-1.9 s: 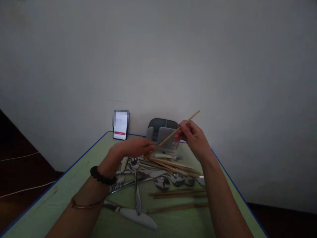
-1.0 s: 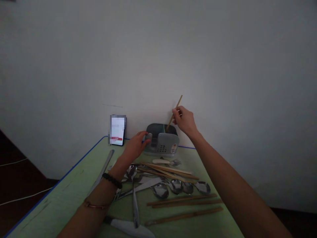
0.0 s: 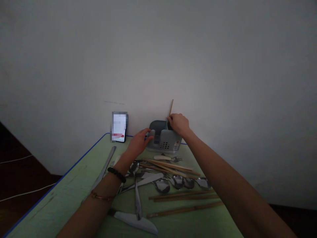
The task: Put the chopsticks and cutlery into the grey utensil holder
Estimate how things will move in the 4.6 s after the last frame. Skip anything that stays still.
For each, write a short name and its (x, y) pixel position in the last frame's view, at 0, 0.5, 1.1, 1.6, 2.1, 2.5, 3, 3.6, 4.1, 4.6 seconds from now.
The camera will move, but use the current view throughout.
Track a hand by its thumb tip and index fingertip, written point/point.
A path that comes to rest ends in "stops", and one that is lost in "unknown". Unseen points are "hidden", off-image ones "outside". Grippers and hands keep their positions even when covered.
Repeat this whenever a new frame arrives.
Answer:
light wooden chopstick: (169, 117) (168, 119) (170, 124) stops
light wooden chopstick: hidden hidden hidden hidden hidden hidden (166, 172) (162, 174) (160, 169) (158, 168)
pale wooden chopstick: hidden hidden hidden hidden hidden hidden (171, 171) (171, 160) (170, 160) (169, 168)
dark wooden chopstick: (186, 210) (186, 210) (186, 210) (189, 212) (189, 205) stops
left hand: (153, 136)/(151, 132) (153, 136)/(151, 133) (150, 145)/(146, 145) (159, 183)/(161, 167) (155, 180)/(162, 171) (157, 183)/(163, 175) (153, 171)/(160, 165) (156, 169)/(151, 159) (155, 164)/(151, 163) (149, 159)/(148, 160)
right hand: (168, 117)/(170, 119) (167, 121)/(170, 123) (177, 160)/(175, 160) (169, 198)/(167, 170) (171, 185)/(169, 173) (174, 181)/(172, 176) (175, 177)/(173, 177) (181, 174)/(176, 173) (183, 176)/(177, 168) (175, 180)/(171, 176)

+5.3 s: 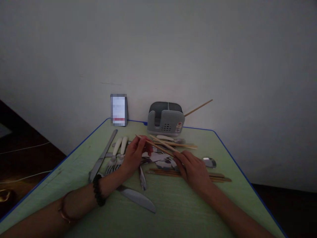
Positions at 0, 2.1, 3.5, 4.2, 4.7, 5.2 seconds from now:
light wooden chopstick: (192, 112) (198, 110) (169, 100) stops
light wooden chopstick: (158, 147) (193, 109) (170, 100) stops
left hand: (146, 137)/(149, 141) (155, 145)/(157, 155) (155, 146)/(158, 154) (155, 156)/(158, 156) (154, 155)/(157, 155) (154, 152)/(157, 152)
right hand: (175, 159)/(172, 154) (190, 111)/(190, 114) (173, 103)/(178, 96) (176, 171)/(174, 170) (173, 169)/(171, 172) (172, 170)/(170, 172)

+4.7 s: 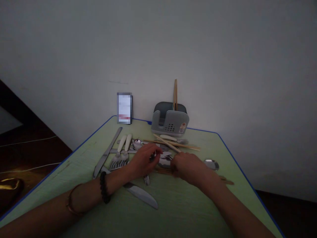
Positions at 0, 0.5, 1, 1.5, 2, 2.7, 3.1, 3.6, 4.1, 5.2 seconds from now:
brown wooden chopstick: (193, 176) (199, 179) (198, 166) (200, 155) (197, 149) (198, 147) (203, 134) (204, 70) (202, 58) (178, 99)
left hand: (158, 154)/(161, 155) (158, 151)/(161, 152) (161, 155)/(162, 155) (161, 154)/(162, 151) (154, 145)/(156, 150) (158, 149)/(158, 158) (157, 148)/(157, 158) (159, 151)/(160, 153) stops
right hand: (176, 169)/(174, 171) (175, 170)/(173, 172) (174, 160)/(171, 162) (173, 155)/(169, 157) (183, 148)/(182, 152) (181, 150)/(178, 150) (191, 131)/(187, 132) (199, 68)/(200, 70) (196, 61)/(196, 61) (175, 98)/(176, 101)

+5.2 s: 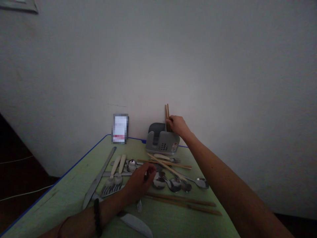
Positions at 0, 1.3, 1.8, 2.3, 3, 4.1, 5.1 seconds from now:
tan wooden chopstick: (181, 199) (183, 200) (191, 180) (187, 174) (186, 171) (189, 165) (194, 154)
left hand: (153, 173)/(155, 173) (150, 174)/(154, 172) (154, 172)/(154, 171) (155, 173)/(158, 170) (153, 171)/(150, 180) (156, 161)/(153, 171) (156, 148)/(158, 150)
right hand: (167, 121)/(167, 123) (171, 190)/(167, 191) (171, 175)/(170, 178) (172, 172)/(168, 176) (169, 172)/(170, 176) (172, 165)/(172, 167) (174, 150)/(172, 152)

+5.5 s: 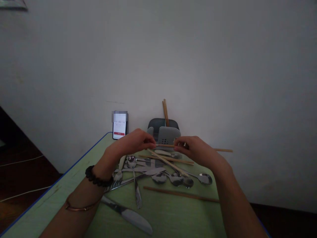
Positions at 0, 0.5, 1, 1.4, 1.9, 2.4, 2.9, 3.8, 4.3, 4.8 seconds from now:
tan wooden chopstick: (192, 148) (189, 153) (186, 149) (190, 149) (188, 147) (190, 146) (189, 149) (188, 148) (191, 143) (188, 116)
left hand: (155, 146)/(154, 148) (156, 148)/(151, 154) (157, 146)/(150, 151) (158, 146)/(152, 152) (154, 145)/(150, 151) (157, 140)/(151, 147) (157, 143)/(160, 144) (159, 134)/(155, 136) (156, 132)/(151, 140) (153, 125)/(151, 132)
right hand: (175, 148)/(173, 150) (170, 151)/(170, 154) (171, 149)/(170, 151) (174, 148)/(172, 151) (170, 147)/(168, 148) (173, 145)/(170, 146) (172, 146)/(169, 149) (172, 141)/(172, 148) (172, 140)/(170, 141) (186, 113)/(184, 115)

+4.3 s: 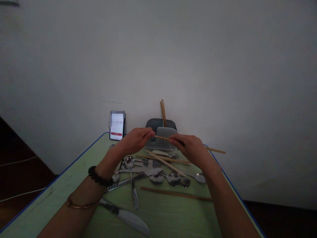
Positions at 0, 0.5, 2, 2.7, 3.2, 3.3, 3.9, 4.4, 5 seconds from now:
tan wooden chopstick: (188, 143) (185, 117) (164, 119) stops
pale wooden chopstick: hidden hidden (168, 164) (166, 161) (166, 160) (166, 159) (167, 152) (175, 149) (189, 158)
left hand: (154, 133)/(148, 140) (151, 126)/(149, 132) (148, 167)/(151, 161) (145, 159)/(149, 153) (142, 157)/(143, 158) (143, 155)/(144, 157) (151, 143)/(149, 146) (154, 142)/(158, 142) (160, 147)/(153, 152)
right hand: (170, 140)/(168, 141) (183, 113)/(181, 116) (170, 162)/(169, 163) (176, 174)/(173, 172) (179, 168)/(177, 165) (181, 166)/(179, 163) (168, 153)/(167, 161) (171, 148)/(168, 152) (167, 151)/(166, 155)

